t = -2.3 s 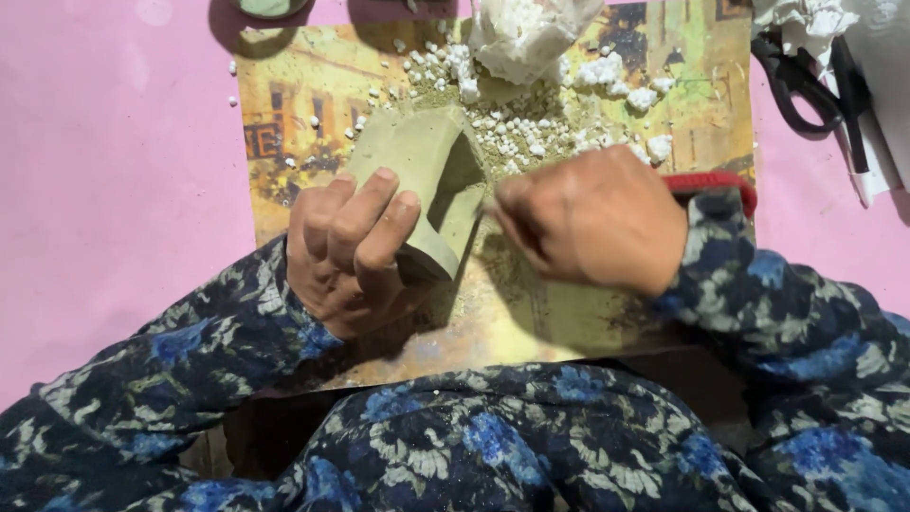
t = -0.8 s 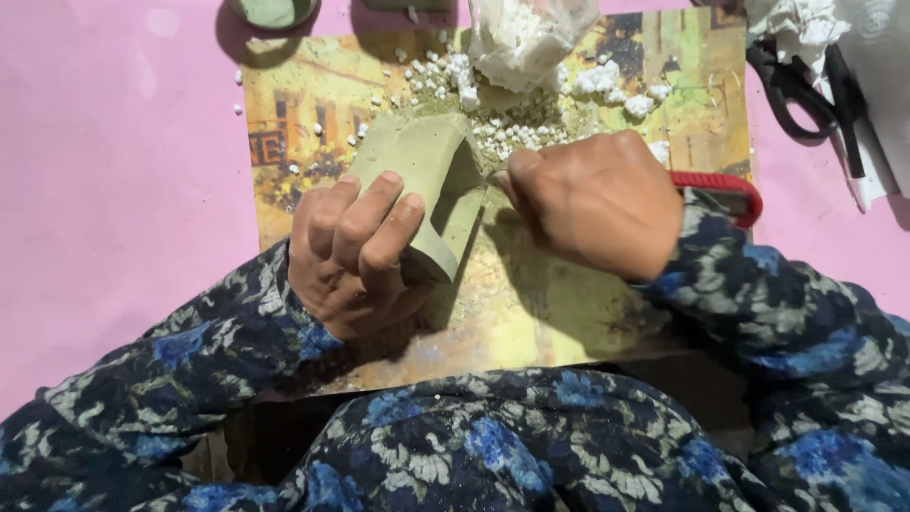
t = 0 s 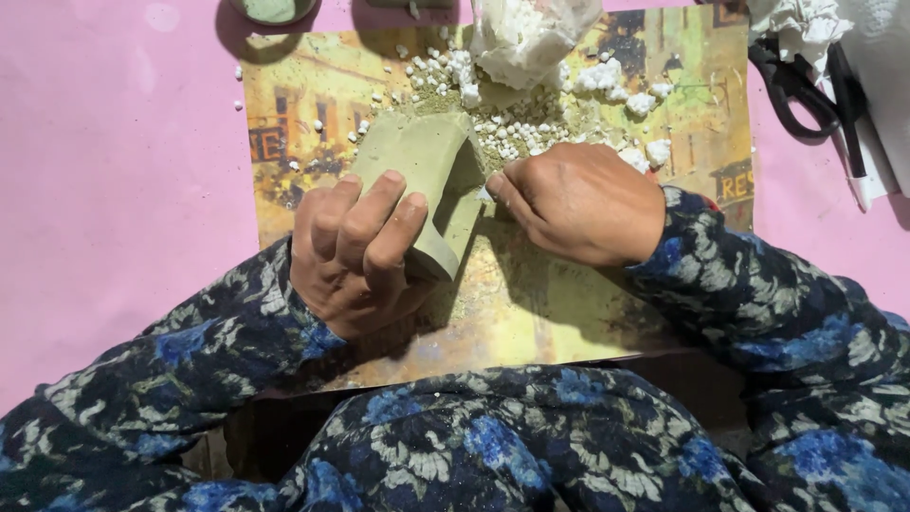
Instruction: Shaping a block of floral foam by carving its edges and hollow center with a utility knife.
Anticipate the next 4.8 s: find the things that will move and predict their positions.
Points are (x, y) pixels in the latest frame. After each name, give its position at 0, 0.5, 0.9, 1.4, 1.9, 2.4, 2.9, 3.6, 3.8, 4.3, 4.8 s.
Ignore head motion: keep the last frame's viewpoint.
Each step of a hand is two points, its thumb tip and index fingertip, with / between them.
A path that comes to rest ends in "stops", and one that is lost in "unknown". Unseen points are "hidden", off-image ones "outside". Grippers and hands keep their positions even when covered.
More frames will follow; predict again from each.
red-handled knife: (597, 199) (598, 201) (596, 221) (592, 222) (612, 229) (623, 232) (623, 220) (618, 203) (620, 219) (613, 169) (624, 169)
left hand: (450, 259)/(415, 201) (458, 259)/(416, 193) (453, 263)/(418, 198) (451, 257)/(420, 196) (462, 275)/(417, 190) (459, 250)/(407, 182) (451, 250)/(409, 181) (451, 263)/(417, 186) (460, 271)/(413, 184) (448, 237)/(406, 173) (443, 239)/(401, 166)
right hand: (493, 185)/(540, 210) (494, 178)/(542, 211) (483, 207)/(533, 234) (477, 206)/(530, 239) (522, 247)/(521, 233) (526, 257)/(504, 214) (520, 254)/(500, 213) (515, 235)/(508, 209) (515, 253)/(504, 216) (507, 190)/(510, 173) (519, 179)/(528, 173)

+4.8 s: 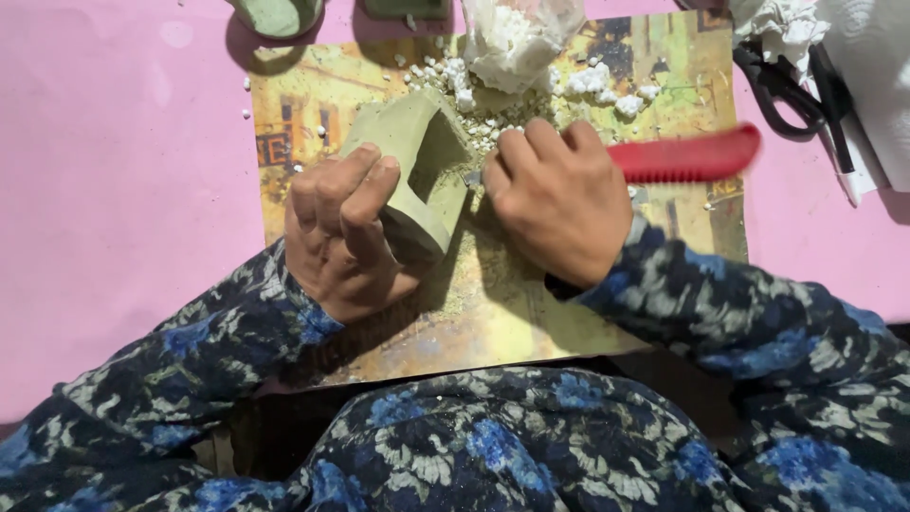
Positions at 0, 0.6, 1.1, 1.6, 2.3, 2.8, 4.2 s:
hollow green foam block: (409, 165) (398, 160) (392, 220) (408, 206) (406, 216) (421, 209) (381, 158)
red-handled knife: (614, 164) (628, 146) (602, 124) (591, 135) (568, 216) (562, 203) (590, 146)
left hand: (435, 238)/(389, 165) (426, 220)/(351, 137) (351, 141)/(398, 159) (393, 273)/(392, 130) (368, 268)/(399, 138) (407, 287)/(431, 156) (289, 113)/(381, 105)
right hand: (510, 177)/(519, 169) (533, 130)/(549, 139) (541, 124)/(574, 136) (532, 134)/(556, 151) (503, 243)/(481, 190) (503, 232)/(468, 197) (546, 121)/(558, 134)

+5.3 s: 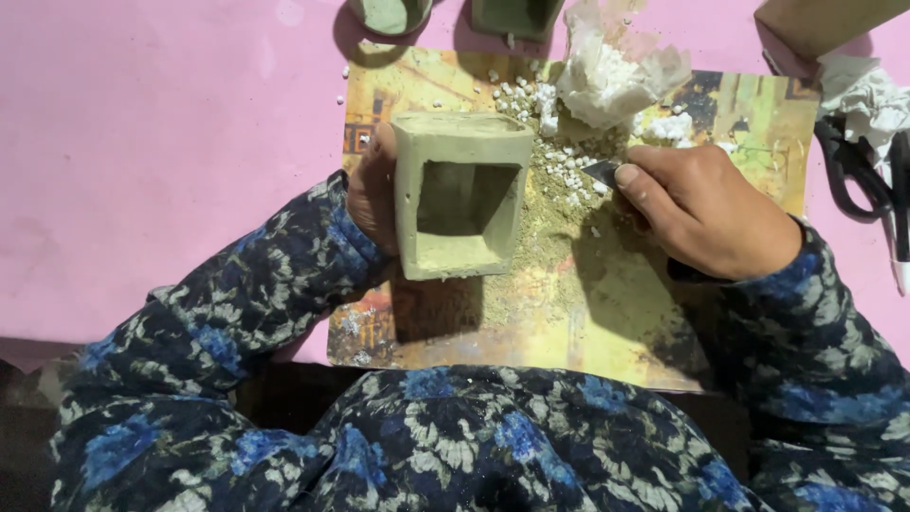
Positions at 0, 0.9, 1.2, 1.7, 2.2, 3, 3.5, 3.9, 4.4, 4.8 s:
hollow green foam block: (458, 196) (466, 188) (472, 180) (453, 176) (457, 188) (462, 192) (470, 192) (477, 197) (473, 184) (473, 184)
red-handled knife: (661, 193) (658, 186) (657, 182) (649, 188) (645, 194) (625, 234) (600, 228) (595, 240) (590, 232) (592, 229)
left hand: (377, 129)/(468, 130) (387, 122)/(465, 121) (402, 155)/(437, 129) (401, 108)/(464, 120) (389, 176)/(508, 129) (443, 194)/(487, 129) (461, 218)/(493, 125) (476, 228)/(497, 131) (467, 203)/(489, 121) (468, 206)/(489, 123)
right hand: (624, 172)/(652, 195) (609, 190)/(635, 187) (623, 174)/(645, 182) (611, 188)/(632, 182) (604, 197)/(632, 194) (589, 233)/(599, 230) (549, 220)/(574, 214) (557, 227)/(566, 224) (542, 212)/(559, 217) (553, 218)/(562, 219)

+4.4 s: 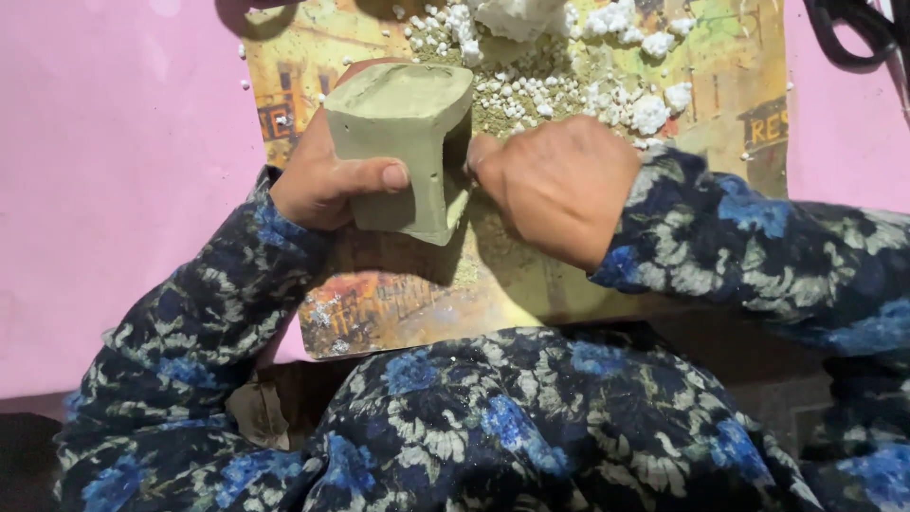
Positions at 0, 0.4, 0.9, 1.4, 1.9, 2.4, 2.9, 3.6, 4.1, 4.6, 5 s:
red-handled knife: (555, 168) (556, 165) (557, 154) (556, 169) (567, 139) (554, 163) (545, 175) (537, 179) (594, 148) (584, 125) (586, 99)
left hand: (395, 174)/(406, 66) (397, 178)/(408, 68) (389, 177)/(407, 70) (391, 181)/(405, 67) (395, 181)/(405, 70) (392, 176)/(404, 67) (385, 175)/(401, 66) (381, 182)/(403, 70) (360, 147)/(397, 72) stops
right hand: (494, 159)/(518, 158) (507, 163)/(520, 160) (497, 148)/(526, 151) (489, 159)/(524, 160) (511, 130)/(528, 122) (504, 162)/(519, 152) (479, 158)/(512, 171) (487, 182)/(488, 174) (533, 135)/(566, 149) (507, 113)/(532, 125) (502, 104)/(530, 111)

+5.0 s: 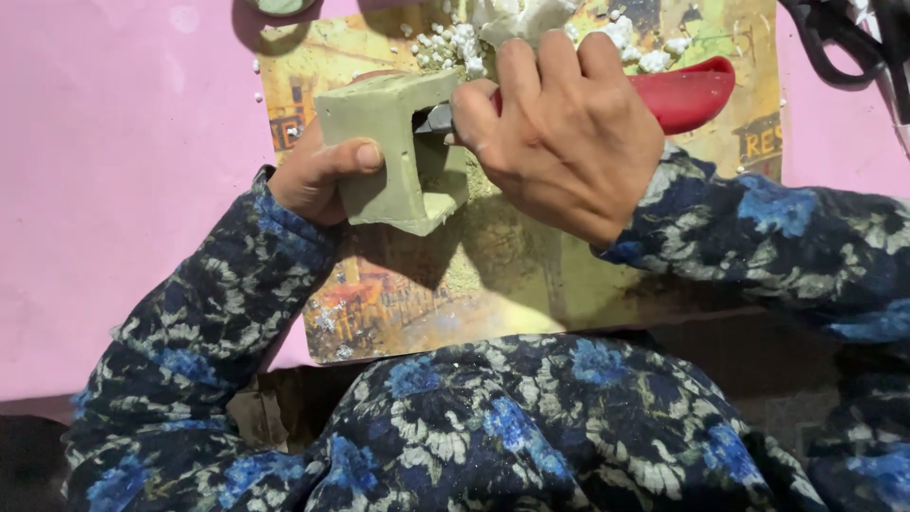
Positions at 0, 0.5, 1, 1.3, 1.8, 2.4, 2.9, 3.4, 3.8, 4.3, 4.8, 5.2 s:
red-handled knife: (583, 105) (574, 114) (576, 124) (578, 134) (569, 124) (577, 122) (571, 127) (584, 145) (588, 147) (586, 159) (585, 137) (591, 133)
left hand: (373, 151)/(410, 87) (389, 160)/(419, 88) (391, 159)/(420, 89) (391, 159)/(423, 89) (381, 145)/(418, 86) (390, 149)/(422, 96) (397, 153)/(425, 92) (389, 151)/(421, 86) (393, 152)/(423, 91) (393, 154)/(422, 89) (392, 153)/(421, 86) (397, 157)/(428, 94)
right hand: (503, 112)/(529, 117) (490, 109)/(510, 115) (499, 115)/(519, 124) (503, 120)/(521, 127) (503, 114)/(512, 116) (497, 115)/(514, 121) (498, 113)/(515, 129) (504, 165)/(524, 153) (503, 165)/(527, 158) (515, 171)/(534, 174) (506, 140)/(523, 139) (515, 136)/(533, 142)

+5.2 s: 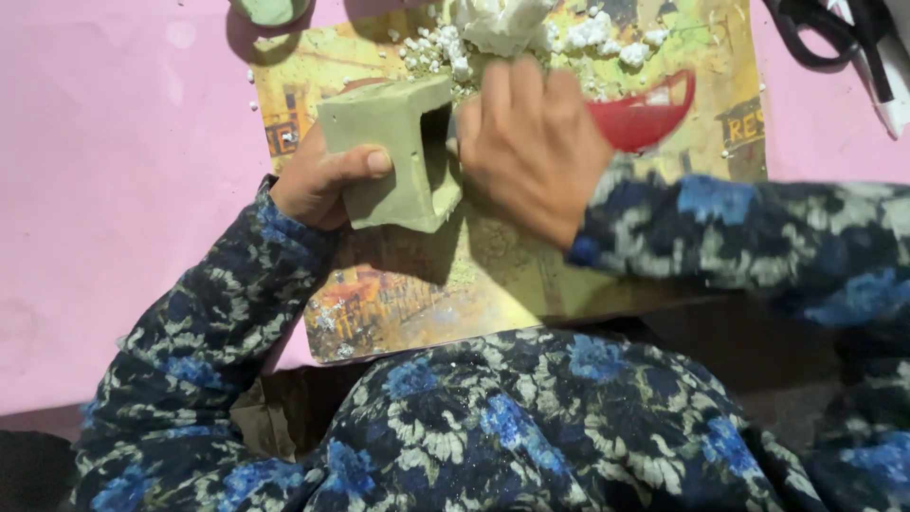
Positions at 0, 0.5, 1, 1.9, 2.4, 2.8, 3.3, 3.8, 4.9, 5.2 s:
hollow green foam block: (391, 152) (387, 153) (388, 154) (386, 153) (386, 146) (383, 144) (383, 146) (437, 182) (364, 203) (359, 198)
red-handled knife: (574, 128) (577, 127) (581, 134) (569, 148) (570, 100) (567, 118) (562, 135) (657, 176) (618, 166) (600, 156)
left hand: (380, 160)/(410, 96) (374, 156)/(408, 95) (376, 159)/(406, 97) (378, 156)/(406, 96) (380, 153)/(405, 94) (375, 147)/(396, 88) (375, 149)/(399, 92) (415, 241)/(417, 100) (273, 183)/(394, 114) (266, 175)/(390, 114)
right hand: (499, 135)/(516, 139) (500, 136)/(514, 139) (503, 153)/(522, 146) (499, 171)/(517, 165) (494, 124)/(509, 118) (495, 143)/(510, 132) (492, 151)/(515, 151) (577, 186)/(612, 192) (563, 179)/(598, 167) (565, 149)/(590, 156)

